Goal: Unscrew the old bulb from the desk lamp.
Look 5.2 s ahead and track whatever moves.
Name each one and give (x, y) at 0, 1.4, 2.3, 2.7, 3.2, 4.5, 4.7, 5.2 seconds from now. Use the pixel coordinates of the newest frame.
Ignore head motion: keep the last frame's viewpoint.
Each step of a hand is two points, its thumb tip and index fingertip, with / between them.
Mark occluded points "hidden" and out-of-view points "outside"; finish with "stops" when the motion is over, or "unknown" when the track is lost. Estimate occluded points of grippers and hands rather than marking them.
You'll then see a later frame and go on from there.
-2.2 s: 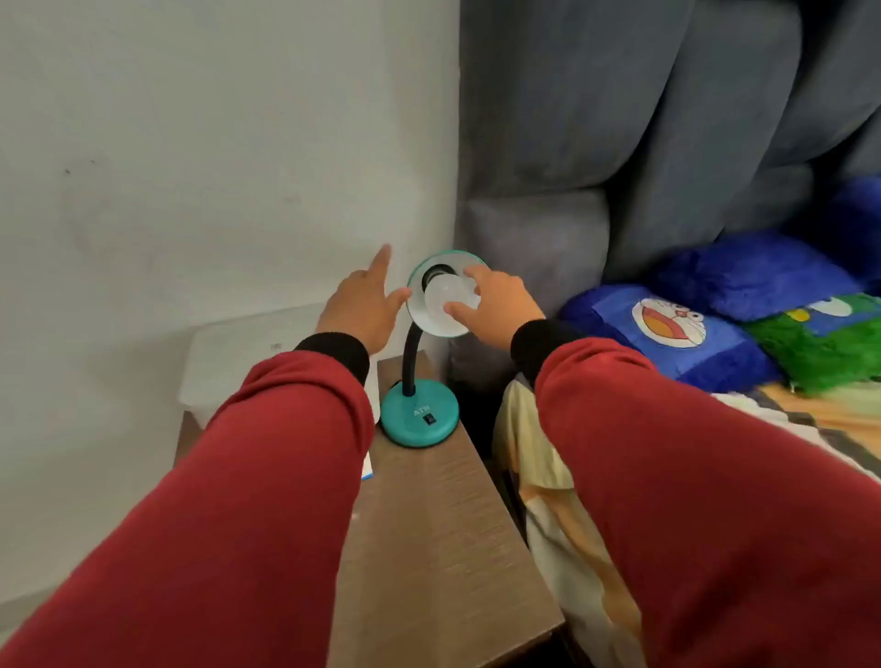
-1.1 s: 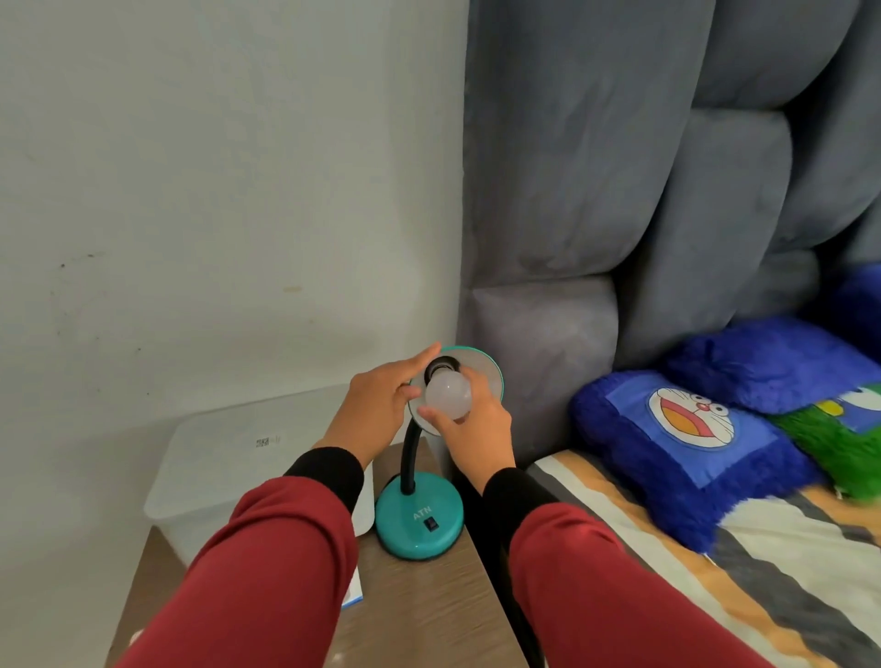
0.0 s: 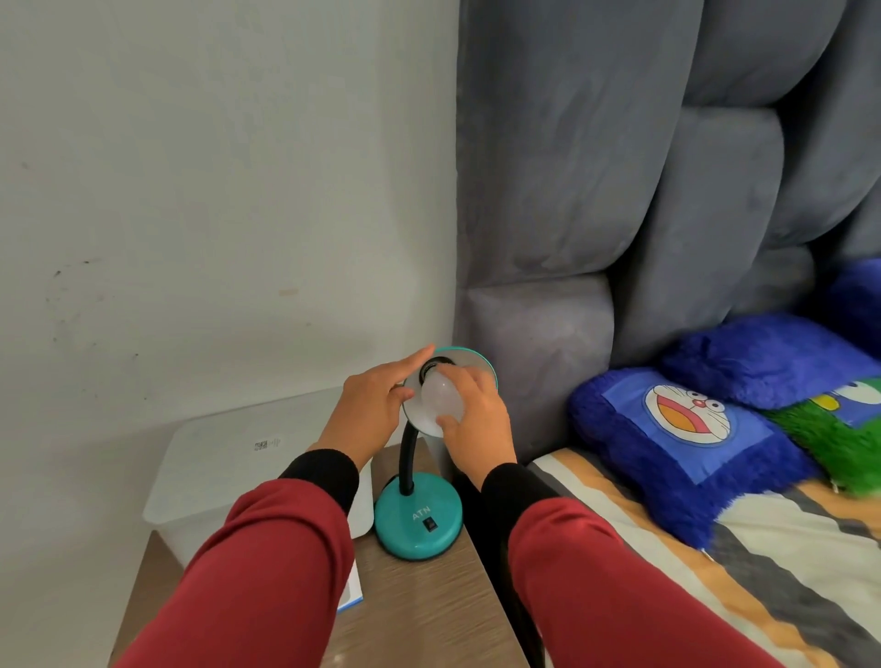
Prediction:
right hand: (444, 415)/(439, 363) (432, 396)/(461, 359) (431, 394)/(442, 359) (431, 402)/(455, 357) (420, 398)/(460, 360) (423, 410)/(447, 362) (417, 413)/(451, 362) (424, 412)/(438, 364)

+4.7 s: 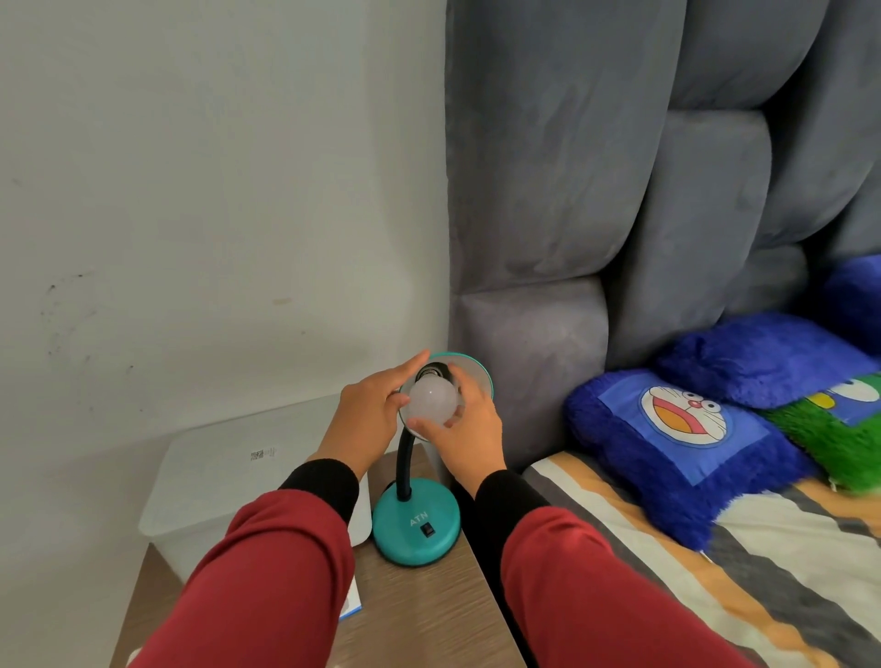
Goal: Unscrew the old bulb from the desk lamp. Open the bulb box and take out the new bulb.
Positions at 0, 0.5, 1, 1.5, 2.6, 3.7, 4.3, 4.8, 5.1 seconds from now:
white light bulb: (432, 399) (438, 401) (449, 402) (439, 437) outside outside outside outside outside
blue and white bulb box: (351, 601) (351, 601) (351, 601) (351, 601) (351, 601) (310, 591) (299, 605) stops
left hand: (403, 388)/(424, 344) (402, 388)/(423, 342) (403, 383)/(424, 340) (389, 433)/(365, 396) (320, 614)/(292, 559) (305, 594)/(295, 540) (288, 597)/(265, 545) (286, 593)/(273, 551) (287, 593)/(274, 551)
right hand: (411, 420)/(445, 368) (419, 419)/(431, 370) (430, 421)/(434, 381) (425, 421)/(445, 378) (369, 583)/(400, 535) (341, 595)/(382, 546) (316, 594)/(335, 544) (324, 581)/(336, 544) (318, 588)/(335, 533)

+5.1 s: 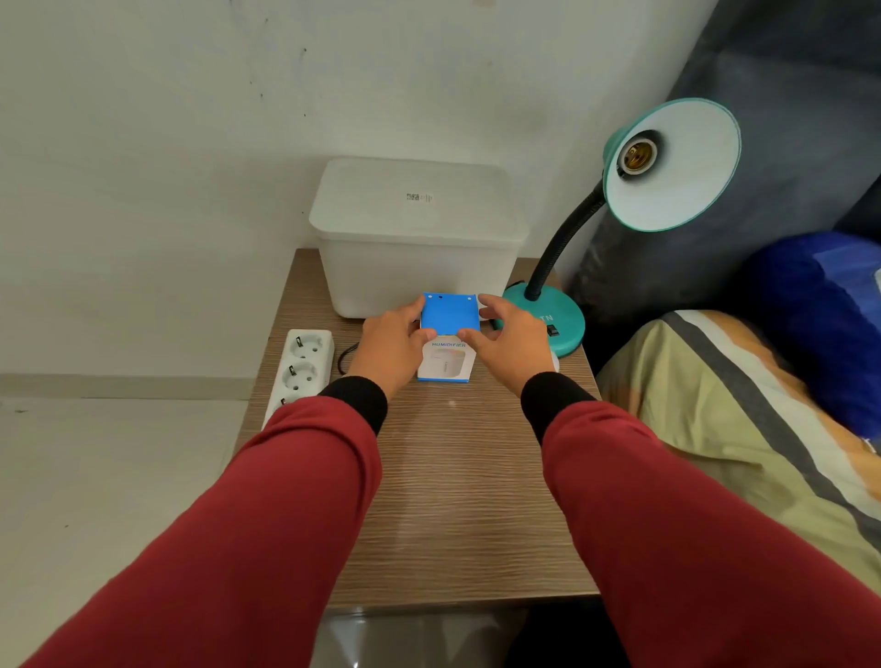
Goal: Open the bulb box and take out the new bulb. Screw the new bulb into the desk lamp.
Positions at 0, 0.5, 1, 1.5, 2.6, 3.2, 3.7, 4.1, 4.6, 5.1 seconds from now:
white light bulb: hidden hidden (448, 319) (448, 319) (451, 299) (483, 305) (530, 271) (551, 268) (537, 284) (566, 243)
left hand: (432, 326)/(420, 290) (429, 325)/(422, 285) (432, 327)/(417, 282) (438, 327)/(439, 248) (440, 326)/(436, 247) (440, 323)/(437, 245) (435, 323)/(412, 271) (454, 297)/(458, 246) (452, 321)/(465, 292) (464, 312)/(463, 255)
right hand: (460, 331)/(479, 295) (458, 328)/(477, 320) (467, 315)/(477, 299) (467, 288)/(472, 253) (445, 305)/(462, 271) (452, 311)/(489, 279) (503, 250)/(531, 247) (544, 230)/(557, 237) (528, 254)/(546, 260) (549, 211)/(574, 216)

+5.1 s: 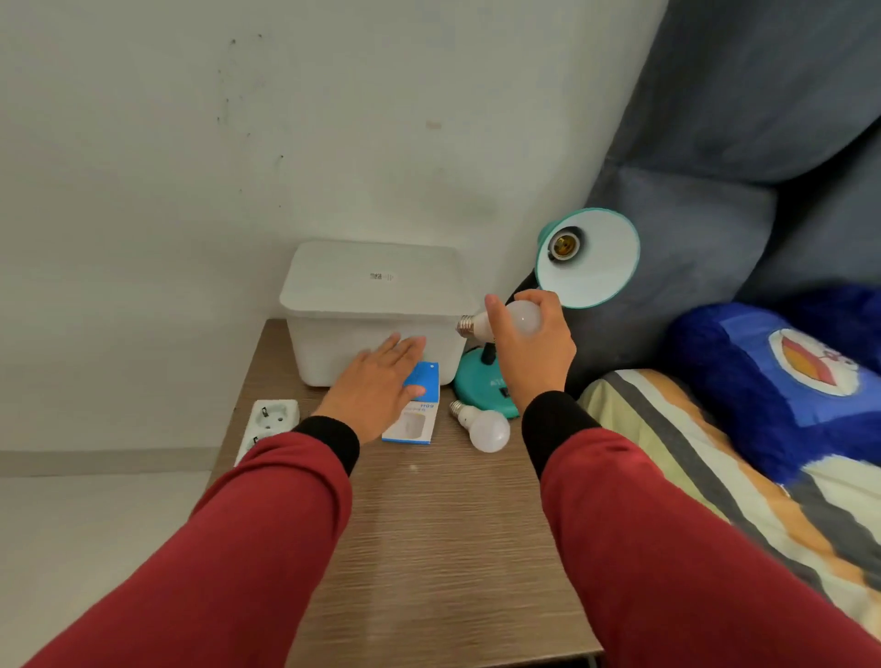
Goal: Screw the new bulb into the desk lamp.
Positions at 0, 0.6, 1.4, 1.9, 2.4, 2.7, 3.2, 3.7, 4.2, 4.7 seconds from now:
white light bulb: (507, 321) (619, 266) (590, 260) (586, 259) (586, 257) (592, 257) (591, 255) (587, 259) stops
left hand: (423, 380)/(422, 328) (547, 287)/(592, 184) (539, 272)/(597, 195) stops
right hand: (491, 295)/(513, 297) (598, 268)/(640, 247) (563, 264)/(614, 239) (566, 272)/(601, 231) (571, 265)/(602, 226) (571, 248)/(613, 230) (580, 250)/(609, 225) (571, 262)/(601, 228) (567, 262)/(603, 234) (563, 260)/(611, 232)

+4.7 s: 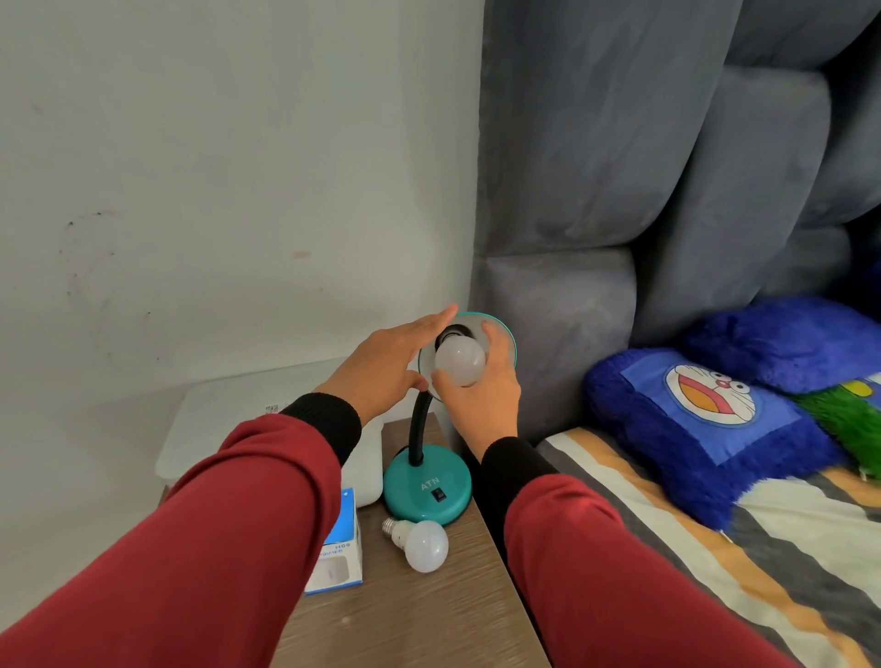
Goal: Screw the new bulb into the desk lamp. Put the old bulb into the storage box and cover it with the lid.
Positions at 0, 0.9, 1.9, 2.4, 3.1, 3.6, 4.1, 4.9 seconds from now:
white storage box lid: (245, 404) (245, 404) (245, 404) (245, 404) (245, 404) (258, 406) (256, 392) outside
left hand: (424, 379)/(454, 300) (424, 378)/(454, 299) (432, 379)/(451, 296) (332, 423)/(298, 402) (154, 408)/(120, 396) (223, 415)/(198, 385) (215, 404)/(182, 372) outside/(162, 596)
right hand: (439, 365)/(480, 326) (440, 360)/(478, 325) (437, 372)/(494, 338) (449, 442)/(474, 412) (316, 385)/(346, 365) (329, 395)/(360, 364) (325, 380)/(363, 347) (395, 617)/(443, 538)

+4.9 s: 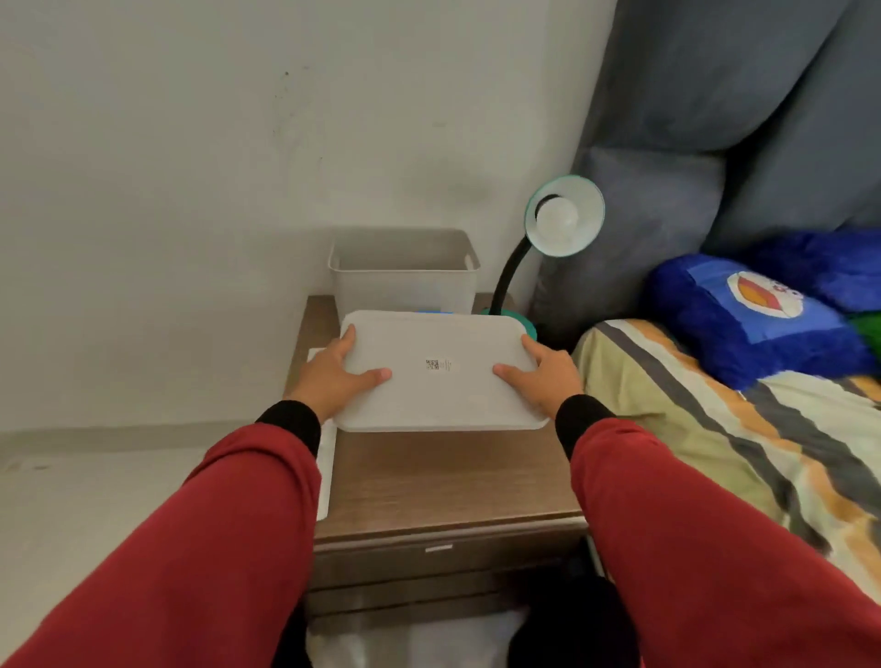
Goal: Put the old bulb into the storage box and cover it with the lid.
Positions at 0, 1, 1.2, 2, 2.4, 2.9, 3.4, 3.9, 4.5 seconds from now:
white light bulb: (495, 364) (495, 364) (495, 364) (488, 362) (484, 363) (496, 280) (444, 233) (429, 266) (432, 260)
white storage box lid: (438, 369) (449, 453) stops
left hand: (392, 368)/(352, 323) (409, 460)/(362, 409) (409, 457)/(366, 417) (404, 381)/(380, 380) (394, 372)/(370, 367) (392, 287)/(373, 273) (392, 233)/(377, 227) (389, 271)/(373, 271) (383, 260)/(370, 256)
right hand: (493, 365)/(525, 339) (501, 444)/(526, 411) (502, 448)/(524, 433) (486, 363)/(486, 355) (480, 362)/(483, 356) (483, 279)/(498, 278) (441, 228)/(444, 231) (423, 260)/(430, 269) (429, 261)/(441, 260)

